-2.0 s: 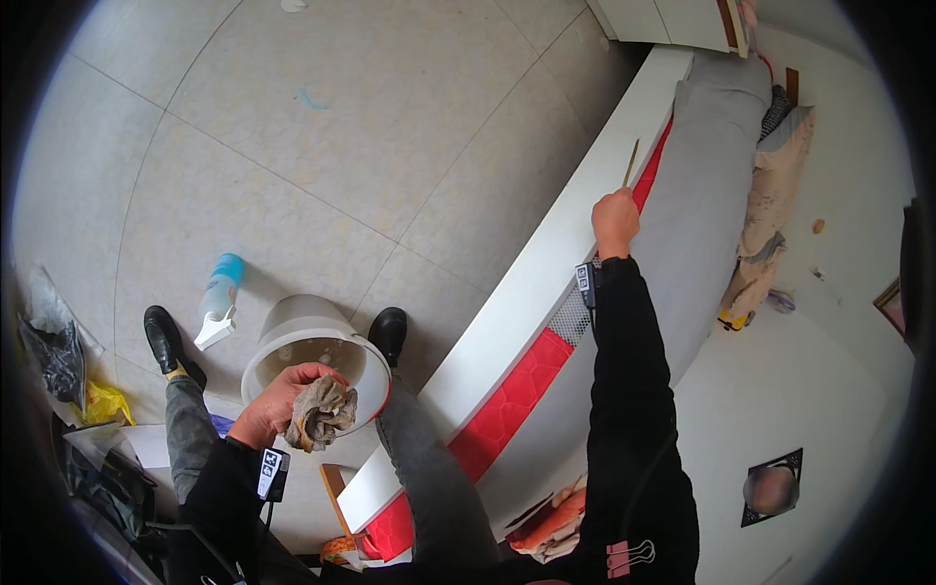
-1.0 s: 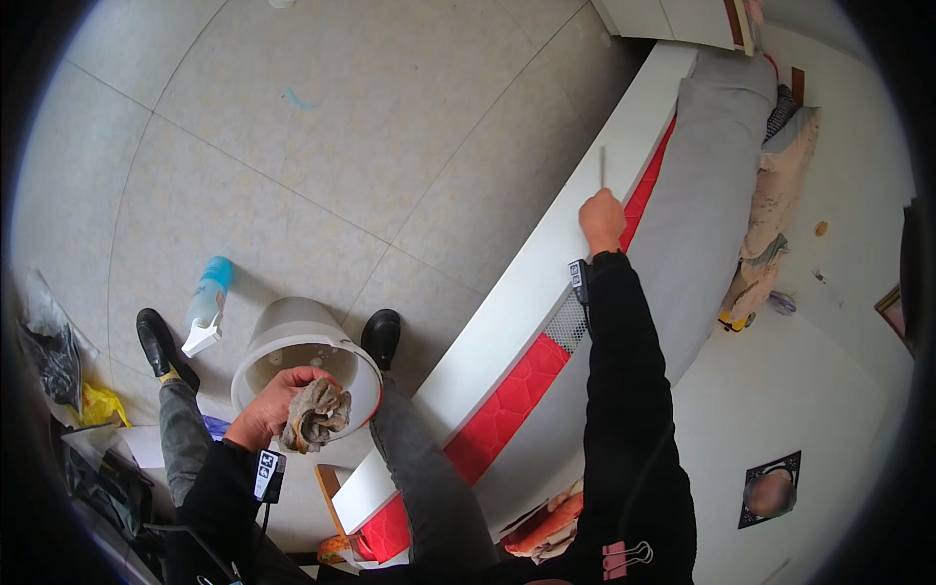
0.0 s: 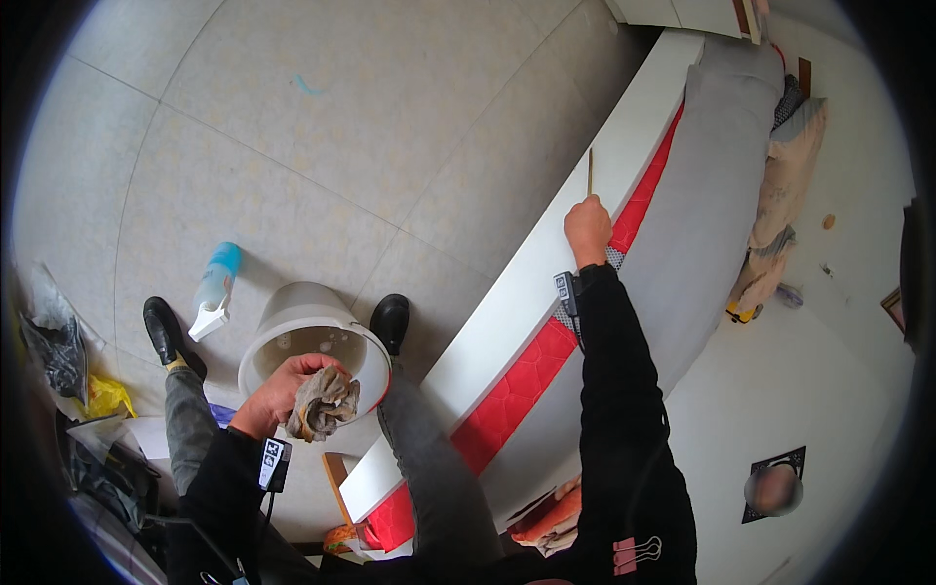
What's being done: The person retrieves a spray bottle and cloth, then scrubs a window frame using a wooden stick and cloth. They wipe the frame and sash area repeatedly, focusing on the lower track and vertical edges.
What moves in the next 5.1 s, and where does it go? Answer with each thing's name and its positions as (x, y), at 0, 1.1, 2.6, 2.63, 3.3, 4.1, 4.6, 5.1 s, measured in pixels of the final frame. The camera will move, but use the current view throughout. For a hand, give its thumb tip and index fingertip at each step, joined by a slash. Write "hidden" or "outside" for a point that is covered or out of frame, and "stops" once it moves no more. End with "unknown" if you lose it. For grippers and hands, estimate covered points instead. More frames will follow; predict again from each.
thin wooden stick: (591, 180) (378, 242) (357, 335) (354, 333) (310, 312) (306, 306) stops
stained gray and yellow cloth: (323, 402) (336, 404) (330, 434) (328, 434) (305, 415) stops
left hand: (336, 378)/(342, 371) (337, 372)/(355, 375) (349, 415)/(353, 418) (349, 415)/(353, 418) (320, 386)/(329, 395) stops
right hand: (581, 208)/(585, 209) (403, 315)/(394, 309) (390, 204)/(387, 192) (395, 201)/(392, 188) (441, 216)/(457, 192) (491, 222)/(498, 192) (500, 212)/(487, 205) (458, 209)/(482, 138)

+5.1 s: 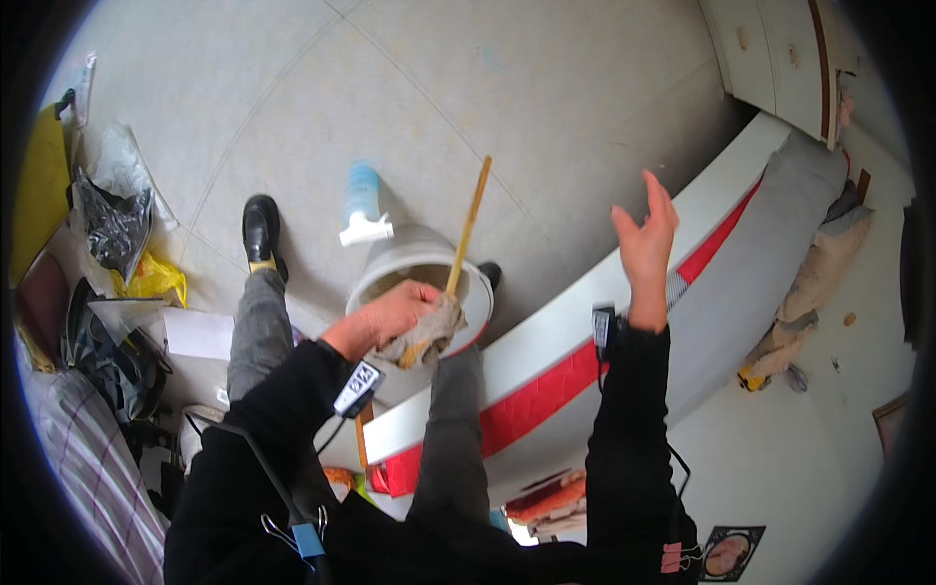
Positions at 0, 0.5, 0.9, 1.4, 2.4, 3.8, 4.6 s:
thin wooden stick: (464, 241) (462, 243) (456, 240) (455, 238) (426, 243) (252, 404) (108, 515)
stained gray and yellow cloth: (426, 333) (424, 333) (425, 331) (424, 330) (372, 344) (303, 504) (213, 542)
white plastic bucket: (417, 284) (417, 284) (417, 284) (417, 284) (420, 295) (435, 310) (542, 326)
left hand: (453, 312)/(455, 319) (453, 309)/(454, 320) (451, 307)/(453, 315) (450, 304)/(452, 314) (395, 328)/(401, 331) (294, 474)/(313, 477) (163, 531)/(172, 527)
right hand: (627, 212)/(658, 174) (628, 276)/(669, 239) (599, 276)/(628, 221) (590, 281)/(590, 273) (489, 313)/(489, 311) (449, 341)/(445, 351) (592, 347)/(589, 360)

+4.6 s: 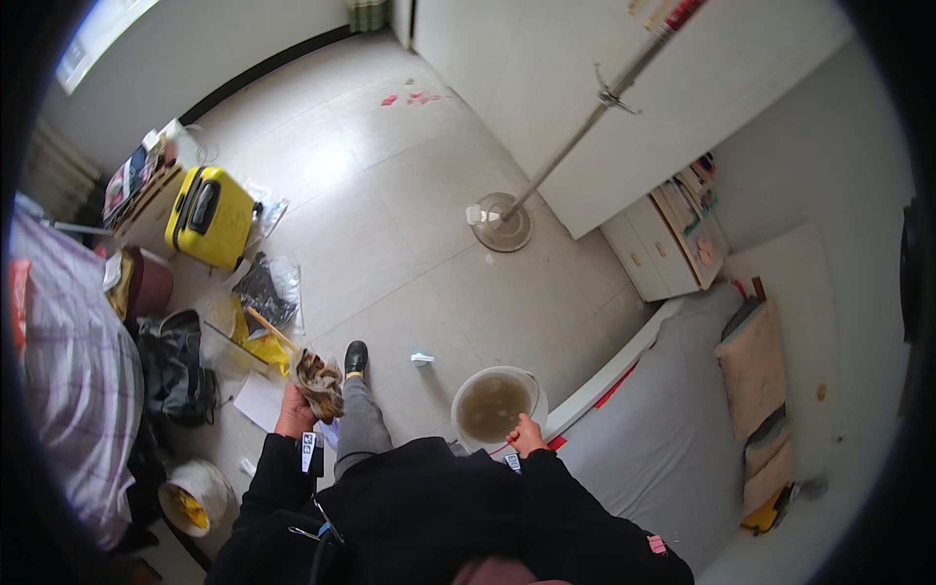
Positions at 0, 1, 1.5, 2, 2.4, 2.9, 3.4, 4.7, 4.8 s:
thin wooden stick: (278, 333) (178, 222) (182, 159) (211, 112) (220, 68) (239, 40) (218, 52) (237, 49) (240, 50)
stained gray and yellow cloth: (319, 385) (201, 266) (207, 193) (228, 139) (237, 85) (255, 54) (240, 62) (259, 45) (262, 44)
white plastic bucket: (496, 408) (421, 296) (423, 232) (417, 208) (415, 191) (384, 112) (377, 79) (320, 54) (321, 56)
left hand: (300, 362)/(313, 361) (191, 240)/(203, 241) (196, 177)/(207, 176) (224, 126)/(234, 126) (236, 72)/(240, 76) (251, 45)/(255, 48) (232, 55)/(238, 56) (254, 47)/(257, 46) (258, 47)/(260, 46)
right hand: (520, 412)/(520, 420) (498, 298)/(497, 305) (452, 240)/(451, 245) (444, 225)/(441, 229) (428, 215)/(425, 224) (405, 126)/(406, 134) (389, 86)/(388, 88) (325, 60)/(326, 61) (325, 62)/(326, 62)

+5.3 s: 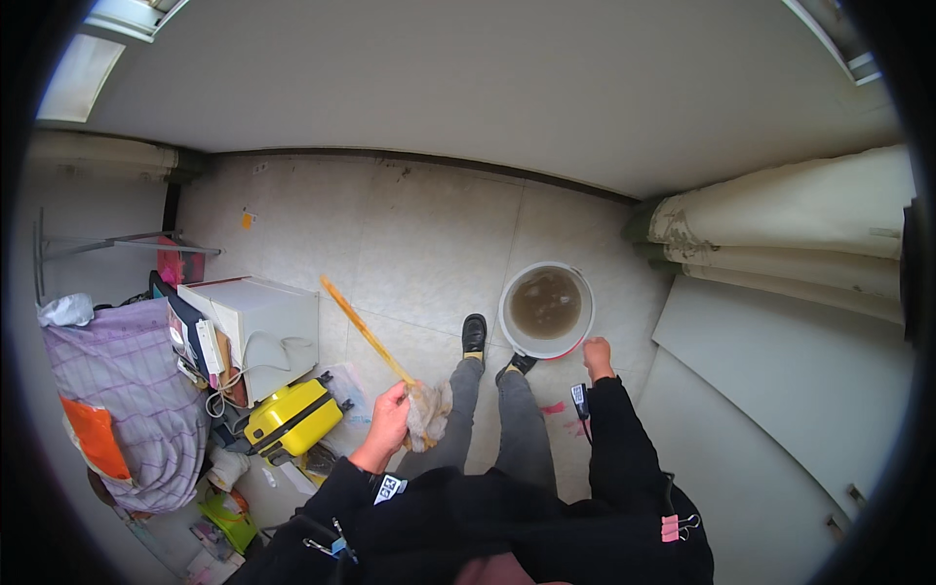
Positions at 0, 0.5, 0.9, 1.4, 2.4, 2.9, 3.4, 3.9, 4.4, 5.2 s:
thin wooden stick: (376, 344) (435, 388) (449, 322) (390, 226) outside outside outside outside hidden outside
stained gray and yellow cloth: (426, 415) (498, 440) (428, 404) (347, 323) (225, 58) (195, 54) (224, 10) (182, 36) outside outside
left hand: (418, 394)/(426, 391) (499, 424)/(509, 411) (448, 388)/(452, 379) (375, 321)/(380, 313) (184, 58)/(188, 33) (151, 81)/(146, 63) (152, 75)/(158, 44) (103, 75)/(107, 75) (153, 11)/(157, 5) (176, 18)/(175, 14)
right hand: (580, 339)/(580, 337) (539, 385)/(524, 384) (457, 351)/(459, 354) (367, 297)/(383, 280) (270, 79)/(292, 36) (285, 12)/outside outside outside unknown

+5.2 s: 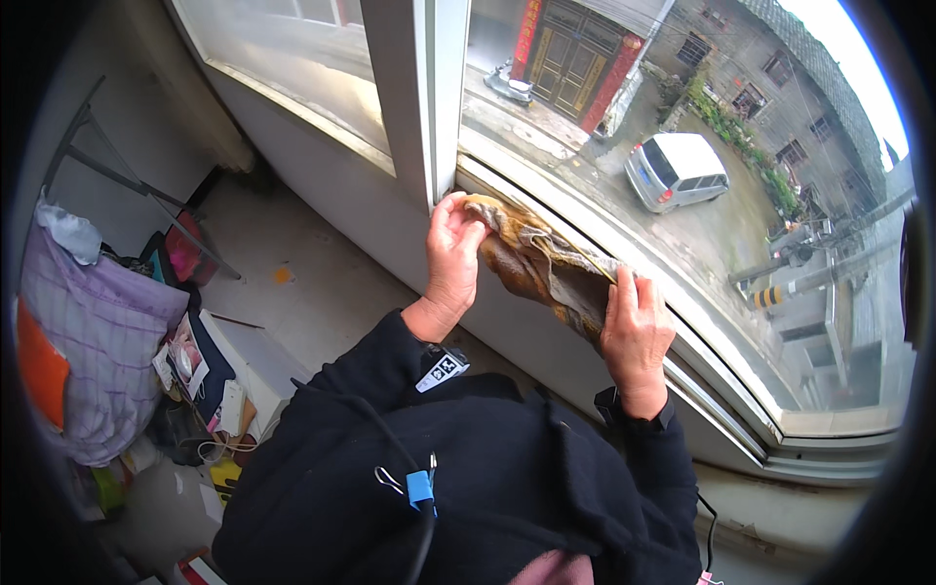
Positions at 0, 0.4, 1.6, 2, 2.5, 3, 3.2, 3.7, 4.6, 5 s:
thin wooden stick: (588, 263) (541, 250) (541, 251) (548, 253) (539, 255) (534, 241) (524, 235) (511, 231) (520, 227) (513, 222)
stained gray and yellow cloth: (544, 263) (540, 262) (537, 261) (536, 259) (531, 261) (526, 259) (513, 252) (500, 245) (514, 255) (508, 253)
left hand: (477, 218)/(469, 195) (476, 222)/(473, 191) (408, 317)/(398, 330) (360, 344)/(351, 331) (531, 292)/(525, 289) (537, 303)/(551, 289) (540, 295)/(558, 292) (515, 278)/(536, 281) (533, 313)/(546, 320) (525, 317)/(539, 324)
right hand: (614, 292)/(622, 265) (583, 296)/(580, 264) (577, 281)/(572, 260) (582, 280)/(574, 262) (574, 297)/(560, 254) (568, 296)/(552, 250) (548, 283)/(535, 240) (524, 268)/(513, 233) (555, 277)/(535, 236) (549, 272)/(529, 231)

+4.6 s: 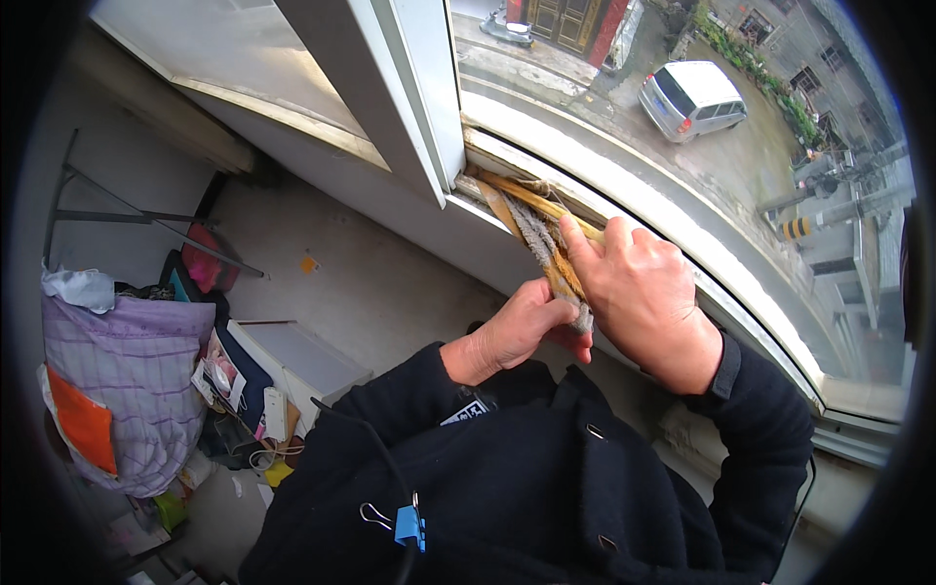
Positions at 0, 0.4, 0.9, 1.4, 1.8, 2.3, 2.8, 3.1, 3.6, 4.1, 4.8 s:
thin wooden stick: (553, 211) (544, 205) (546, 214) (542, 204) (543, 211) (545, 211) (575, 218) (534, 205) (580, 229) (542, 210) (596, 220)
stained gray and yellow cloth: (548, 244) (541, 241) (524, 229) (539, 237) (521, 223) (518, 216) (555, 244) (513, 216) (553, 234) (515, 209) (575, 253)
left hand: (577, 309)/(591, 315) (568, 315)/(584, 317) (553, 295)/(567, 299) (580, 294)/(589, 299) (562, 280)/(568, 284) (566, 283)/(567, 293) (588, 304)/(586, 309) (565, 281)/(564, 291) (601, 321)/(597, 326) (571, 288)/(569, 309) (604, 332)/(597, 338)
right hand: (599, 268)/(572, 221) (593, 264)/(564, 216) (563, 255)/(548, 214) (590, 258)/(561, 208) (565, 253)/(553, 214) (560, 257)/(550, 212) (599, 253)/(582, 215) (557, 246)/(539, 203) (600, 280)/(585, 234) (559, 261)/(547, 213) (627, 249)/(600, 215)

